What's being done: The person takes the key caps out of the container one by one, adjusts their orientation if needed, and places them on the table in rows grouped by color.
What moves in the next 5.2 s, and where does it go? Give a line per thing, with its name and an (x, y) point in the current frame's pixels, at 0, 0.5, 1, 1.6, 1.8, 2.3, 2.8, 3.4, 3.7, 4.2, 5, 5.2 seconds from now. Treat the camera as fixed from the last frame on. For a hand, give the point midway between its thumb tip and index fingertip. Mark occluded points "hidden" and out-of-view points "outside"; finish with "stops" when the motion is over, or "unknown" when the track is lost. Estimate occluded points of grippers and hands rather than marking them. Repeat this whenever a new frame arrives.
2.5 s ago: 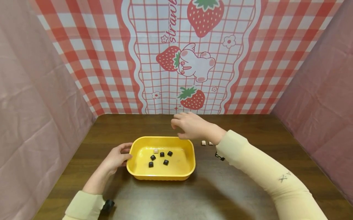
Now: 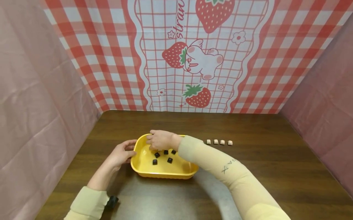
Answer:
white key cap: hidden hidden (166, 135) (187, 126) (195, 124) (211, 121) (228, 127) (242, 138) (241, 141) (238, 143) stops
right hand: (158, 149) (157, 145) (167, 135) (191, 124) (199, 122) (215, 122) (232, 128) (246, 139) (245, 142) stops

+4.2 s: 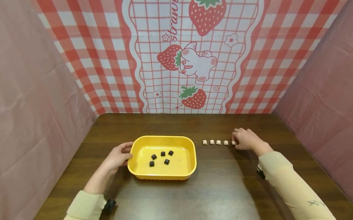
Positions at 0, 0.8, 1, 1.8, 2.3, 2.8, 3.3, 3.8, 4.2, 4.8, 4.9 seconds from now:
right hand: (239, 143) (238, 144) (239, 143) (224, 139) (208, 140) (191, 143) (177, 150) (171, 157) (170, 159) stops

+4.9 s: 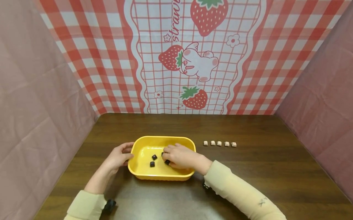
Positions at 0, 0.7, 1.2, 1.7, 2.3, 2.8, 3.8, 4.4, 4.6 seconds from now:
black key cap: (167, 162) (179, 151) (192, 146) (205, 142) (209, 149) (207, 151) hidden hidden hidden
right hand: (171, 161) (182, 152) (195, 147) (208, 143) (212, 150) (210, 152) (208, 148) (193, 145) (187, 146)

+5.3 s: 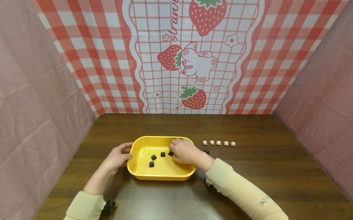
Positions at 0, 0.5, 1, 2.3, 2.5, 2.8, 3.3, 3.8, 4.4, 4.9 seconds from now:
black key cap: (171, 153) (171, 152) (172, 153) (176, 150) (180, 147) (187, 143) (203, 140) (215, 145) (219, 151) (215, 150)
right hand: (176, 153) (174, 151) (175, 153) (180, 149) (183, 148) (190, 143) (206, 142) (218, 146) (221, 151) (216, 150)

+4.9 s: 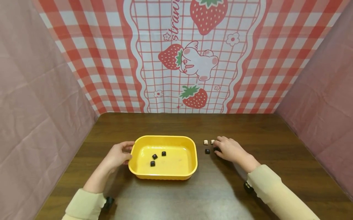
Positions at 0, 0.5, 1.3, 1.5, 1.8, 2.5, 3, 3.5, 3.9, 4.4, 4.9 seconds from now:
black key cap: (164, 153) (164, 153) (164, 153) (164, 153) (164, 153) (164, 153) (164, 153) (164, 155) (165, 155) (168, 152) (175, 147)
right hand: (217, 149) (217, 151) (205, 144) (198, 144) (186, 145) (170, 151) (168, 153) (168, 154) (169, 154) (171, 152) (178, 148)

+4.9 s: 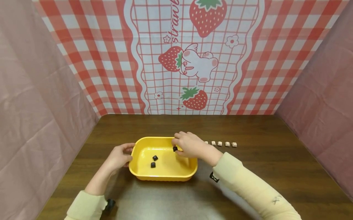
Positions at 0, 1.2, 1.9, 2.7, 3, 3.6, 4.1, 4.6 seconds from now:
black key cap: (175, 149) (207, 141) (219, 145) (223, 151) (223, 151) hidden hidden hidden
right hand: (179, 149) (209, 143) (221, 146) (225, 152) (226, 152) (223, 149) (210, 147) (192, 148)

